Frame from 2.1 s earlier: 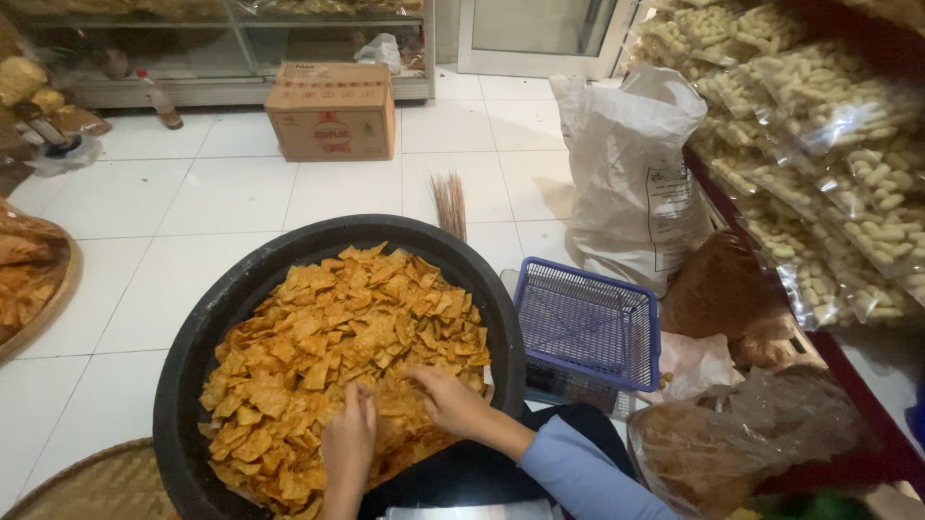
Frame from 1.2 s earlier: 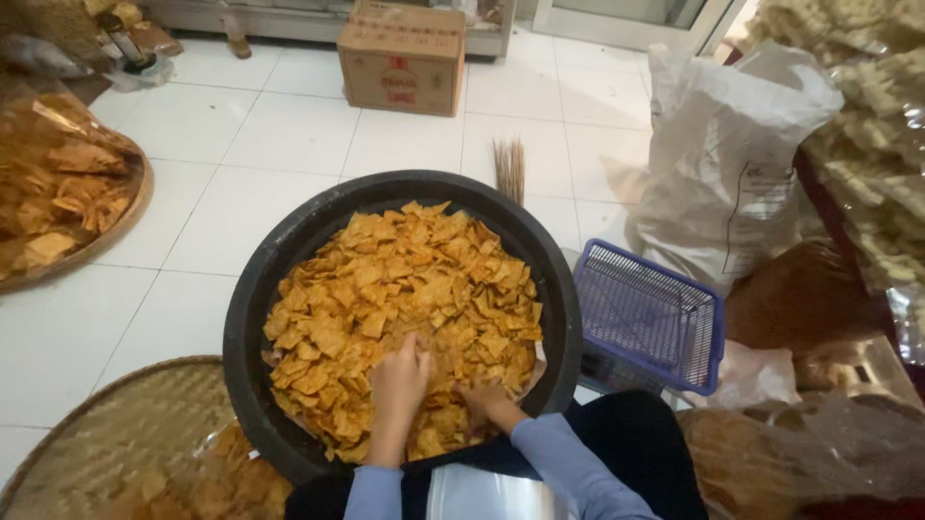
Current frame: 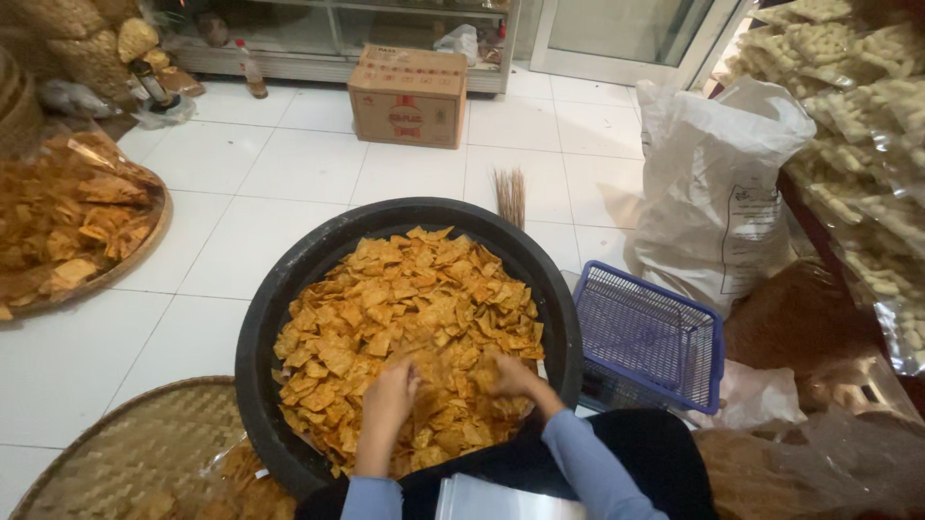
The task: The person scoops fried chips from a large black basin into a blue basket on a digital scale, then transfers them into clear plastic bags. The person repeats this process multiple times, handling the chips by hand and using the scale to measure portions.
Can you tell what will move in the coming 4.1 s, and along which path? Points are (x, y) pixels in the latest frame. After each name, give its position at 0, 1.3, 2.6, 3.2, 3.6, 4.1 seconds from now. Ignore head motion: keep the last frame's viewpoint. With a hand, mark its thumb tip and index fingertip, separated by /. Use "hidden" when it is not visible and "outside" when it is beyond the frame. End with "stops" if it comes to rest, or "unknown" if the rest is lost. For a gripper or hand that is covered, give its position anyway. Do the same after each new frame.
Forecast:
small clear plastic bag for chips: (438, 387) (452, 374) (443, 377) (443, 376) (474, 379) (452, 378)
left hand: (420, 379)/(411, 373) (440, 386)/(436, 382) (439, 362)/(439, 355) (440, 365)/(446, 359) (455, 380)/(460, 372) (432, 369)/(433, 364)
right hand: (484, 390)/(479, 362) (466, 331)/(459, 327) (452, 473)/(436, 443) (492, 416)/(483, 408) (486, 354)/(482, 333) (470, 345)/(473, 321)

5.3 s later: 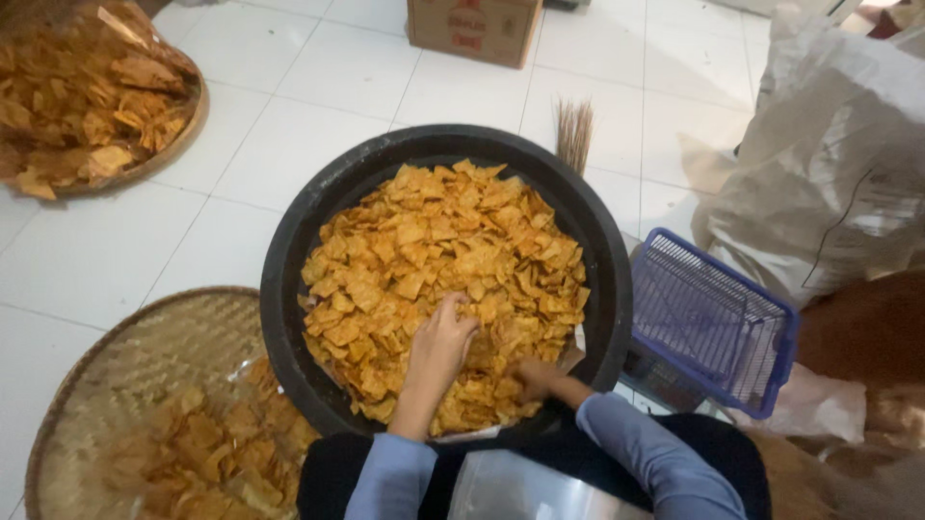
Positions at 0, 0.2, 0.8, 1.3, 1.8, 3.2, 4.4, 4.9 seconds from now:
small clear plastic bag for chips: (486, 344) (484, 344) (497, 357) (495, 365) (502, 370) (708, 335) (707, 354) (691, 353)
left hand: (475, 331)/(473, 326) (473, 337)/(471, 330) (481, 352)/(480, 345) (484, 354)/(483, 348) (487, 357)/(487, 349) (446, 326)/(433, 298) (429, 334)/(415, 313) (407, 336)/(391, 318)
right hand: (512, 401)/(499, 375) (511, 370)/(501, 356) (520, 324)/(516, 298) (516, 348)/(506, 331) (573, 322)/(570, 308) (752, 351)/(733, 356) (724, 380)/(736, 395) (706, 367)/(713, 382)

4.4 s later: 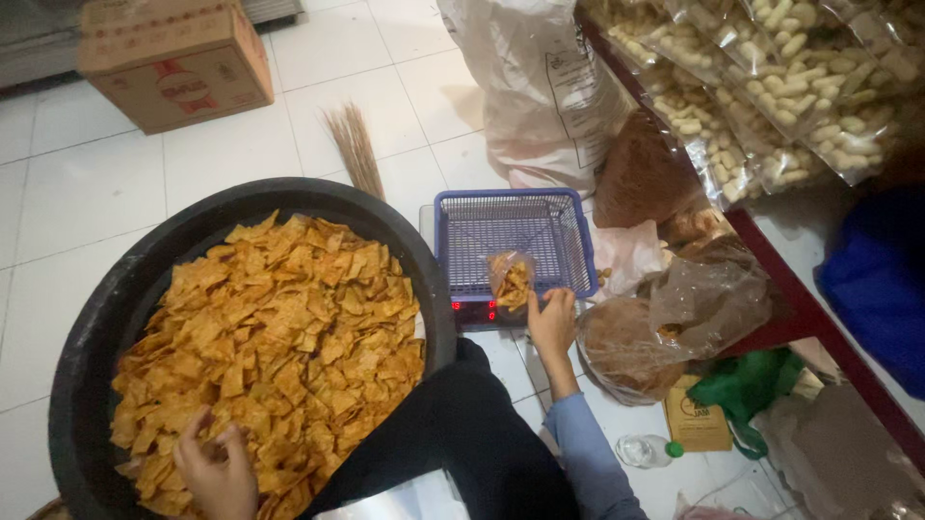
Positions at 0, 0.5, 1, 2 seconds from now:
small clear plastic bag for chips: (510, 280) (510, 283) (499, 281) (332, 425)
left hand: (228, 425)/(205, 414) (190, 448)/(167, 440) (188, 446)/(164, 435) (313, 424)/(312, 419)
right hand: (531, 294)/(548, 299) (522, 288)/(539, 295) (516, 277)/(524, 281) (335, 398)/(326, 382)

